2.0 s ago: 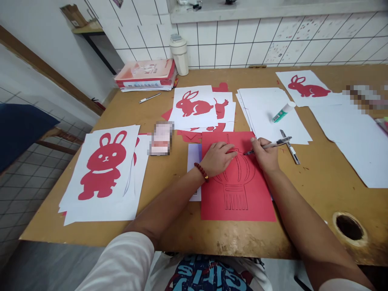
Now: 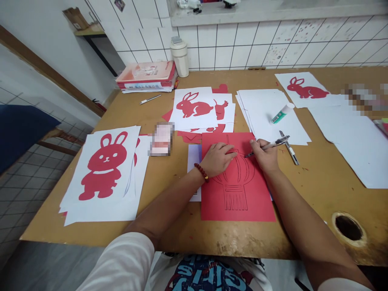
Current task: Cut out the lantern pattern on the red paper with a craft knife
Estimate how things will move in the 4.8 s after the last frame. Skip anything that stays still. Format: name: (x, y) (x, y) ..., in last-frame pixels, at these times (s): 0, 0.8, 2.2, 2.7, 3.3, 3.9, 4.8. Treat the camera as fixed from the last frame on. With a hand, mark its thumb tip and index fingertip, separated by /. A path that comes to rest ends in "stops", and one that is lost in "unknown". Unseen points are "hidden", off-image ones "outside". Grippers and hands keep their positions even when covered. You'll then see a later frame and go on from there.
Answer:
black and clear pen: (267, 147) (267, 147) (268, 149) (268, 149) (275, 155) (273, 156) (272, 157)
right hand: (250, 141)/(259, 154) (250, 142)/(261, 154) (252, 145)/(262, 156) (251, 145)/(263, 157) (256, 147)/(262, 161) (254, 148)/(266, 162) (252, 150)/(266, 164)

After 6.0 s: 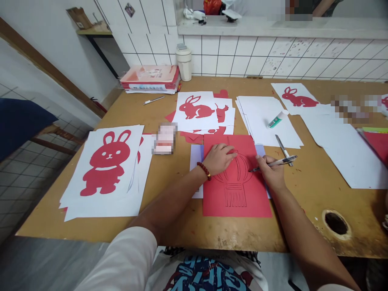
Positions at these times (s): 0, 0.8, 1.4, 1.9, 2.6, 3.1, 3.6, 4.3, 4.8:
black and clear pen: (273, 164) (272, 165) (271, 166) (269, 167) (269, 169) (268, 169) (284, 162) (282, 160) (253, 142)
left hand: (231, 158)/(236, 155) (231, 158)/(236, 155) (231, 158)/(236, 156) (231, 158)/(236, 156) (231, 158)/(236, 155) (231, 158)/(236, 156) (231, 157)/(236, 155) (216, 172)/(217, 163) (215, 171)/(217, 164)
right hand: (256, 156)/(265, 170) (253, 158)/(264, 172) (251, 160)/(262, 173) (250, 162)/(260, 174) (248, 164)/(259, 176) (246, 167)/(257, 177) (279, 151)/(273, 161) (268, 154)/(271, 150) (243, 138)/(246, 143)

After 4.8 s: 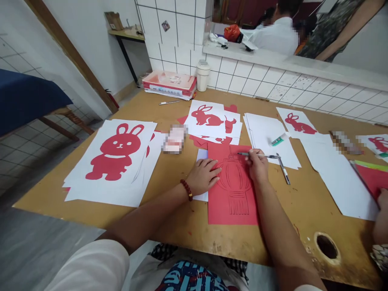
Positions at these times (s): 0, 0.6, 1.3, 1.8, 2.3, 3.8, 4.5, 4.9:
black and clear pen: (258, 155) (259, 157) (257, 157) (255, 157) (254, 158) stops
right hand: (249, 149)/(251, 155) (247, 153)/(249, 160) (245, 153)/(248, 160) (243, 154)/(247, 160) (240, 155)/(245, 160) (240, 155)/(243, 160) (238, 155)/(242, 160) (237, 155)/(241, 160)

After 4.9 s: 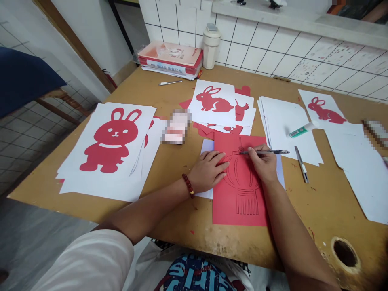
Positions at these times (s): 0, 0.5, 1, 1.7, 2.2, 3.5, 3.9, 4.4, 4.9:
right hand: (248, 148)/(252, 154) (247, 149)/(251, 154) (246, 149)/(249, 155) (244, 150)/(247, 155) (243, 151)/(246, 155) (257, 146)/(260, 155) (255, 148)/(259, 155) (253, 148)/(256, 155) (250, 148)/(253, 155)

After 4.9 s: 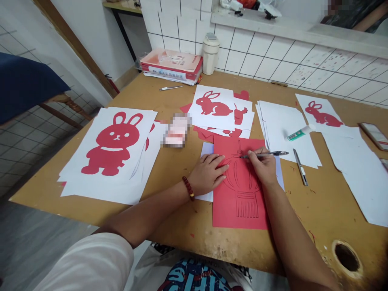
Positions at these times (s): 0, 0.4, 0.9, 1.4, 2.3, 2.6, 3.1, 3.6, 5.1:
black and clear pen: (264, 154) (263, 155) (261, 156) (258, 157) (274, 154) stops
right hand: (249, 151)/(252, 158) (247, 151)/(251, 157) (245, 153)/(249, 159) (243, 154)/(245, 158) (260, 150)/(262, 157) stops

